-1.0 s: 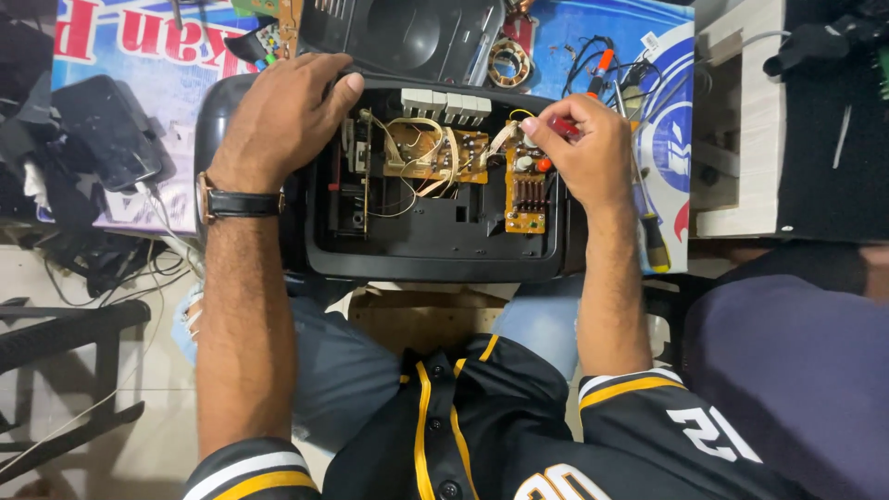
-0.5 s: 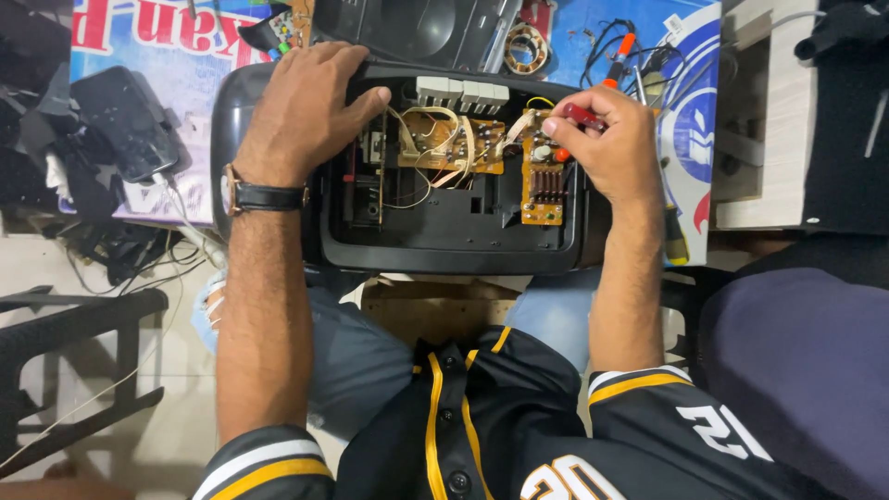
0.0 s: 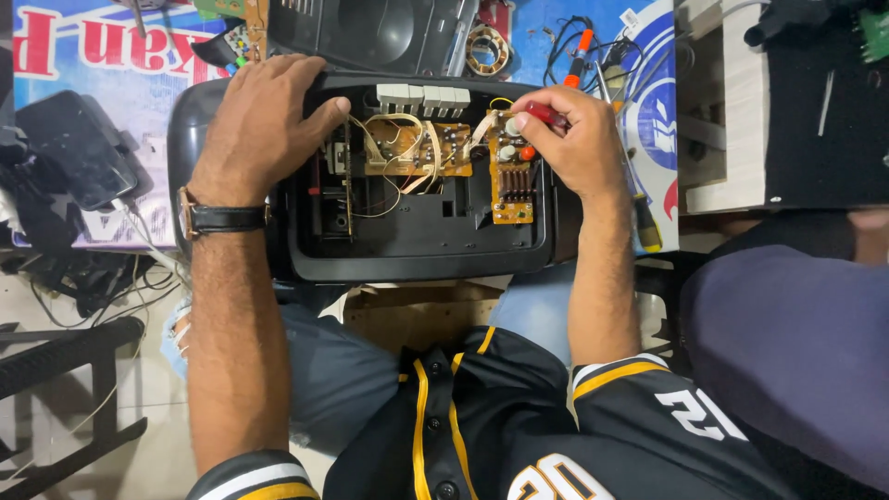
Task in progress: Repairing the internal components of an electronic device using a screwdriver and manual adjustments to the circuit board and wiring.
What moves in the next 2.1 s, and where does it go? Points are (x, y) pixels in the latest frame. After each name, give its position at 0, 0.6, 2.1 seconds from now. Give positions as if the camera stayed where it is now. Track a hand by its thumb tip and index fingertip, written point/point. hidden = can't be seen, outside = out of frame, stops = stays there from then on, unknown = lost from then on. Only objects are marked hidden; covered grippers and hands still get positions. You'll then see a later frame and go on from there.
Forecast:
right hand: (517, 118)/(514, 113) (514, 108)/(535, 128) (517, 110)/(524, 121)

